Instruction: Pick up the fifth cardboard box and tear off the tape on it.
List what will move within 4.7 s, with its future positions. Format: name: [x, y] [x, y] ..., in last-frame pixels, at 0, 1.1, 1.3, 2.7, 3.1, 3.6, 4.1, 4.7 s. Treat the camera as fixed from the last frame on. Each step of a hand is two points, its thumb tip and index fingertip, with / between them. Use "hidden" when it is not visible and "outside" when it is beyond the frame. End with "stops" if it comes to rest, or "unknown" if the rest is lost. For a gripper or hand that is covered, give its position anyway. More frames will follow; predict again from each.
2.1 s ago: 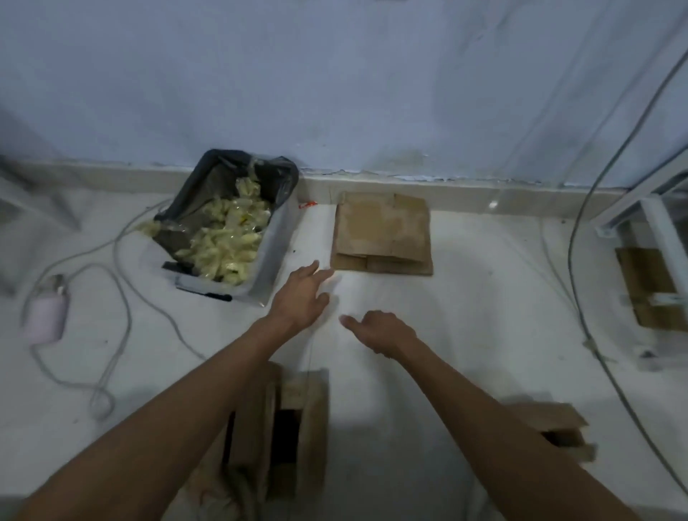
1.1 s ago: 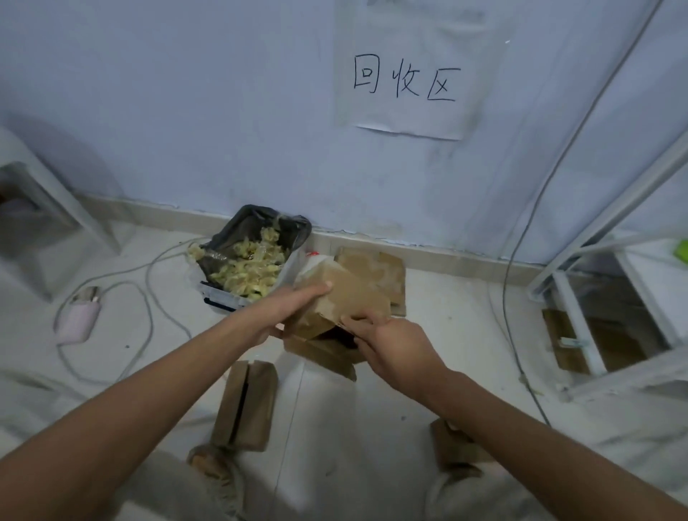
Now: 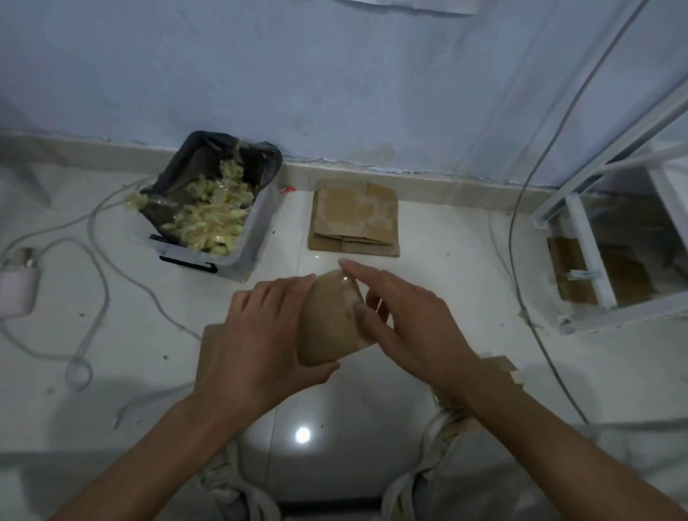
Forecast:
small brown cardboard box: [326, 318] [323, 345] [321, 347] [329, 325] [326, 313] [330, 379] [337, 366] [365, 381]
left hand: [343, 366]/[308, 281] [320, 403]/[333, 307] [315, 403]/[330, 309] [328, 381]/[320, 282] [344, 366]/[300, 293] [315, 320]/[313, 319] [328, 315]/[324, 314] [318, 306]/[319, 329]
right hand: [357, 302]/[346, 260] [372, 318]/[355, 313] [370, 325]/[365, 334] [384, 296]/[411, 321] [358, 296]/[363, 303] [345, 329]/[354, 330] [357, 298]/[357, 306] [366, 294]/[363, 307]

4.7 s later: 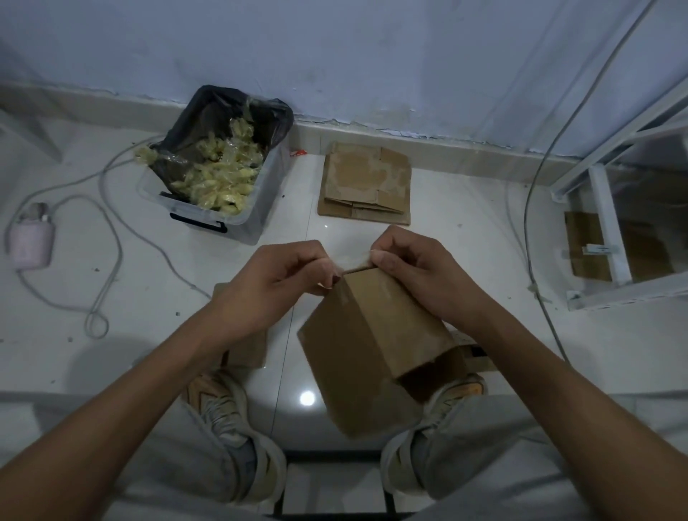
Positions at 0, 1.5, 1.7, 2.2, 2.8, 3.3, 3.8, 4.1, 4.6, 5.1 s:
small brown cardboard box: [371, 344] [313, 323] [314, 323] [297, 311] [306, 316] [318, 309] [308, 317] [323, 338] [313, 310] [313, 274]
strip of clear packing tape: [350, 267] [327, 252] [332, 256] [327, 242] [329, 246] [328, 241] [337, 250] [342, 265] [341, 277] [364, 280]
left hand: [329, 262]/[329, 285] [306, 245]/[310, 261] [311, 244]/[314, 263] [298, 229]/[302, 245] [302, 231]/[306, 248] [297, 227]/[307, 244] [305, 233]/[312, 248] [335, 259]/[340, 268] [356, 319]/[328, 259] [352, 307]/[331, 235]
right hand: [376, 254]/[373, 267] [359, 277]/[369, 305] [362, 282]/[369, 302] [367, 272]/[366, 290] [366, 276]/[367, 288] [368, 269]/[371, 284] [365, 253]/[351, 257] [352, 264]/[346, 273] [349, 281]/[348, 289] [374, 257]/[366, 283]

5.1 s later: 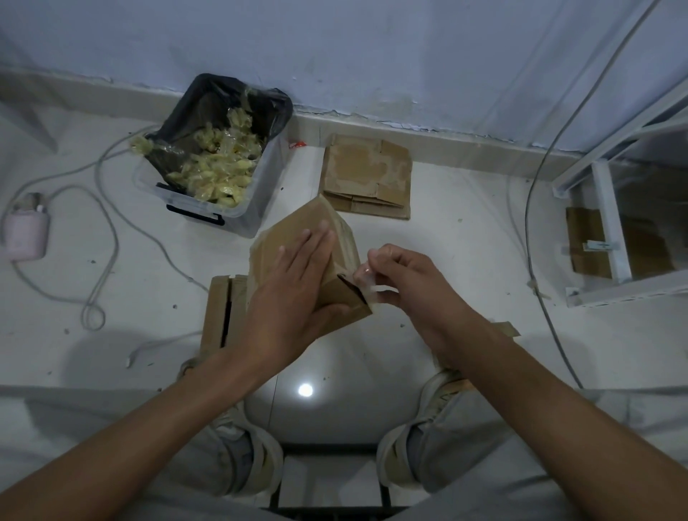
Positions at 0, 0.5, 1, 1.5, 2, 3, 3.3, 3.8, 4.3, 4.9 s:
small brown cardboard box: [310, 269] [332, 284] [324, 267] [338, 284] [344, 299] [350, 300] [337, 335] [334, 331] [330, 325] [329, 274]
strip of clear packing tape: [361, 275] [369, 266] [365, 257] [351, 284] [344, 297] [341, 282] [343, 296] [347, 289] [355, 276] [358, 253]
left hand: [349, 302]/[328, 229] [356, 303]/[351, 245] [344, 301]/[349, 257] [341, 270]/[329, 241] [340, 277]/[338, 274] [326, 248]/[341, 259] [326, 275]/[331, 291] [323, 271]/[323, 294] [377, 321]/[344, 250] [361, 320]/[346, 257]
right hand: [371, 251]/[363, 278] [382, 247]/[372, 269] [360, 261]/[372, 279] [346, 268]/[352, 278] [338, 275]/[342, 284] [347, 310]/[345, 275] [354, 315]/[340, 290] [369, 306]/[359, 301] [369, 260]/[375, 280] [373, 248]/[364, 286]

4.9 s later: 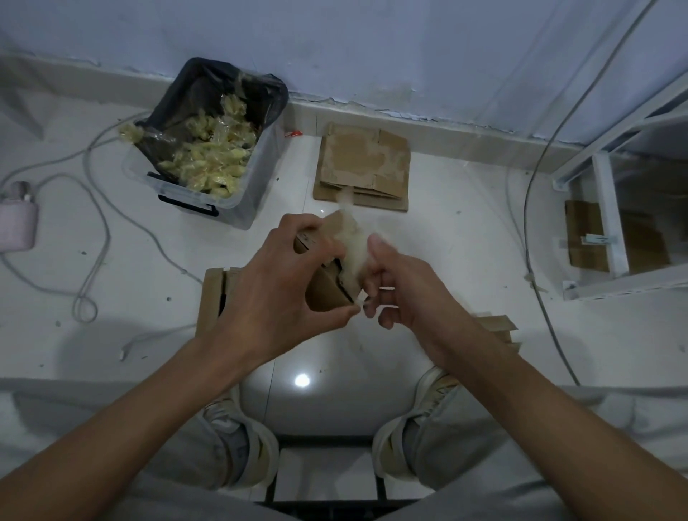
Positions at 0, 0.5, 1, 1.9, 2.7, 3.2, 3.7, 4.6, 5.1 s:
small brown cardboard box: [325, 269] [328, 266] [339, 267] [342, 270] [336, 273] [337, 272] [338, 267] [344, 279] [352, 266]
strip of clear packing tape: [355, 247] [357, 245] [371, 244] [364, 255] [355, 253] [360, 250] [363, 248] [385, 241] [390, 231]
left hand: [357, 315]/[342, 251] [360, 311]/[345, 259] [356, 300]/[350, 269] [354, 310]/[351, 279] [348, 315]/[344, 284] [353, 320]/[349, 289] [349, 316]/[344, 286] [353, 316]/[332, 228] [341, 327]/[344, 262]
right hand: [370, 241]/[361, 280] [363, 258]/[355, 276] [400, 239]/[383, 241] [390, 242]/[372, 250] [368, 239]/[355, 246] [366, 248]/[375, 241] [369, 242]/[371, 243] [382, 246]/[387, 249] [395, 233]/[391, 224]

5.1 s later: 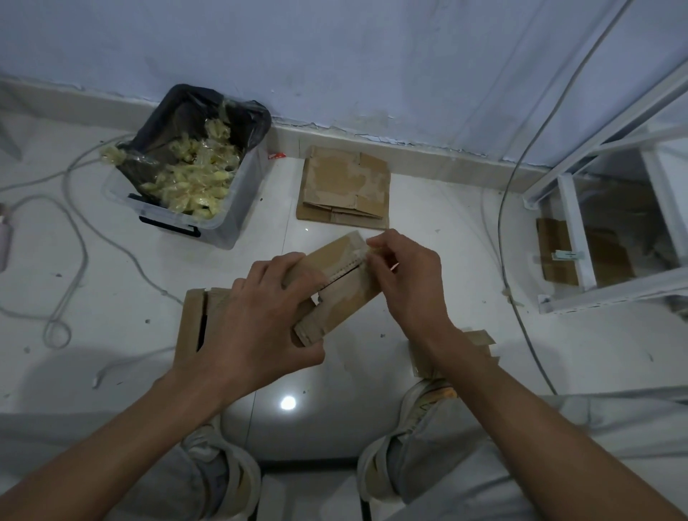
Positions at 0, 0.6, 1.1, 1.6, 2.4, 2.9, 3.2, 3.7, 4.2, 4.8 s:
small brown cardboard box: [331, 286] [327, 279] [328, 288] [322, 281] [319, 342] [345, 380] [348, 426] [342, 427] [324, 397] [308, 388]
strip of clear packing tape: [368, 251] [359, 252] [357, 267] [361, 256] [327, 264] [317, 300] [300, 331] [294, 324] [316, 313] [303, 299]
left hand: [320, 346]/[323, 282] [319, 338]/[318, 274] [316, 348]/[320, 275] [308, 341]/[311, 266] [328, 315]/[307, 255] [290, 314]/[303, 299] [294, 331]/[283, 352] [300, 306]/[295, 326] [310, 300]/[304, 314] [336, 339]/[308, 284]
right hand: [373, 253]/[368, 244] [358, 257]/[367, 255] [354, 270]/[359, 270] [360, 256]/[361, 249] [344, 271]/[349, 274] [342, 316]/[330, 300] [329, 334]/[304, 318] [335, 326]/[319, 315] [329, 305]/[329, 307] [325, 293]/[322, 302]

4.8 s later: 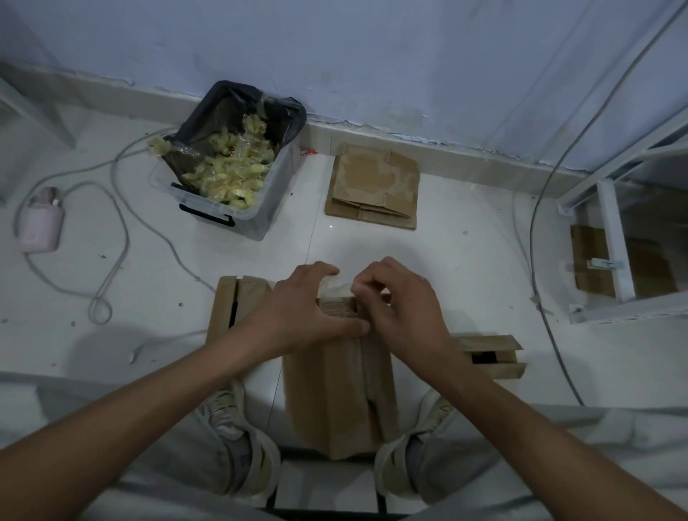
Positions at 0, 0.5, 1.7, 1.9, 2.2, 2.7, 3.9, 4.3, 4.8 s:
small brown cardboard box: [339, 374] [329, 363] [305, 334] [313, 330] [322, 277] [321, 312] [305, 297] [319, 289] [317, 292]
strip of clear packing tape: [338, 288] [367, 293] [356, 290] [353, 278] [356, 269] [378, 256] [370, 260] [357, 269] [362, 279]
left hand: [370, 327]/[341, 274] [356, 324]/[349, 296] [341, 317]/[338, 267] [343, 308]/[337, 245] [358, 327]/[340, 218] [361, 303]/[342, 241] [335, 303]/[337, 234] [349, 311]/[349, 242] [351, 321]/[351, 250]
right hand: [359, 283]/[356, 292] [376, 285]/[371, 292] [365, 292]/[370, 298] [375, 282]/[379, 297] [364, 274]/[368, 286] [386, 263]/[395, 263] [383, 263]/[390, 266] [373, 259]/[365, 272] [363, 295]/[369, 291]

